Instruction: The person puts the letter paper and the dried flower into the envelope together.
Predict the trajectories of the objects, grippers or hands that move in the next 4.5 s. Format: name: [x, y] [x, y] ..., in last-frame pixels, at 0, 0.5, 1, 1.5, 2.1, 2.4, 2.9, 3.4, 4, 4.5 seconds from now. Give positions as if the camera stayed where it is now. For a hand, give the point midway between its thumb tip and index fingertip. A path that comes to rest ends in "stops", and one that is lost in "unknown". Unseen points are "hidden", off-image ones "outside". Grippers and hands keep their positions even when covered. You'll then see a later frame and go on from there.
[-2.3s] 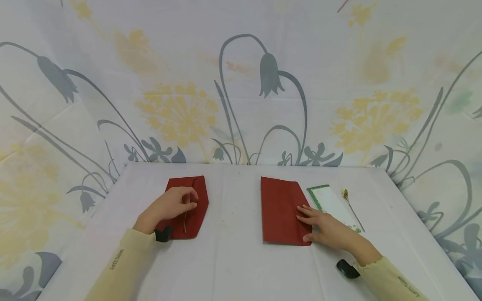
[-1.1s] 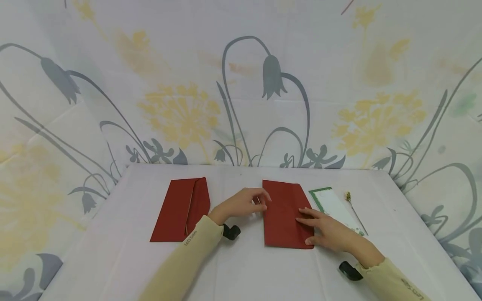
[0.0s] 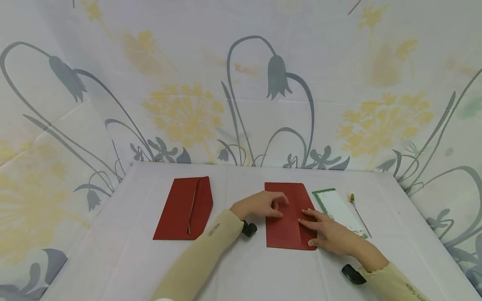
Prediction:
left hand: [286, 210] [298, 212] stops
right hand: [304, 230] [304, 229] [304, 229] [305, 231] [315, 220] [331, 210] [349, 207] [347, 212] stops

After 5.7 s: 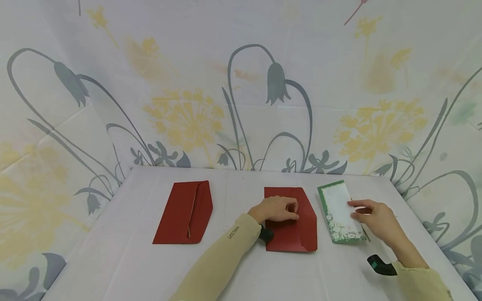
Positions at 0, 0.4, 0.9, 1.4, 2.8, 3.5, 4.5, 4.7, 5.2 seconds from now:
green-bordered letter paper: [341, 212] [340, 206] [329, 206] [319, 211] [305, 220] [309, 217] [304, 216] stops
right hand: [350, 209] [350, 204] [341, 205] [330, 210] [314, 218] [316, 214] [308, 212] stops

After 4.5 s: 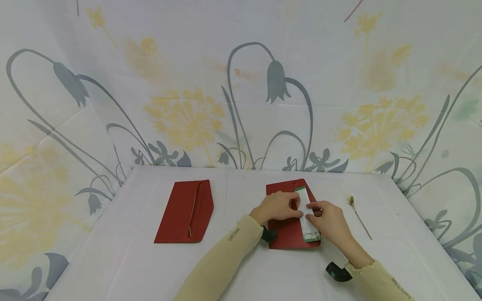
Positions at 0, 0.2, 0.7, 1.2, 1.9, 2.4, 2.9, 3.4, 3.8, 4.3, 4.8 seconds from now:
right hand: [309, 211] [308, 211] [306, 211] [303, 210] [300, 211] [301, 212] [307, 210] [317, 208] [335, 205] [357, 202] [360, 212]

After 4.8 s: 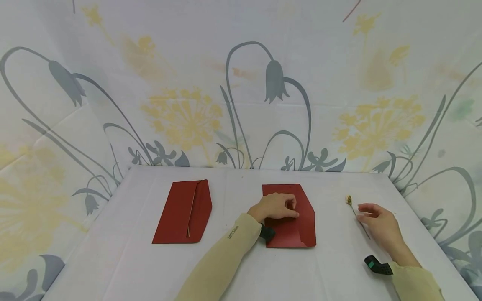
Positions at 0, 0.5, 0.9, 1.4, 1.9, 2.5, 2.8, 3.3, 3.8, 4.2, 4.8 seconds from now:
dried flower: [356, 216] [356, 216] [356, 216] [356, 215] [354, 214] [355, 212] [355, 210] [352, 206] [340, 210] [322, 213] [311, 215]
right hand: [357, 211] [358, 212] [358, 211] [356, 213] [355, 212] [356, 210] [356, 209] [350, 205] [336, 205] [321, 209] [310, 209]

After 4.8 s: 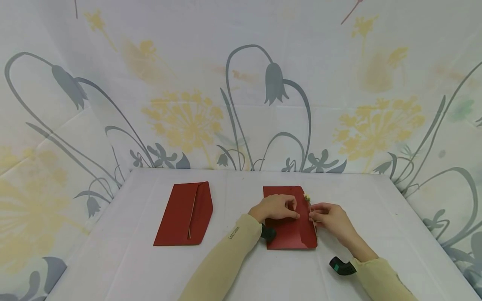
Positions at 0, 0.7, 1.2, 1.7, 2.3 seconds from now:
dried flower: [312, 217] [299, 211] [297, 207] hidden hidden
right hand: [311, 210] [301, 208] stops

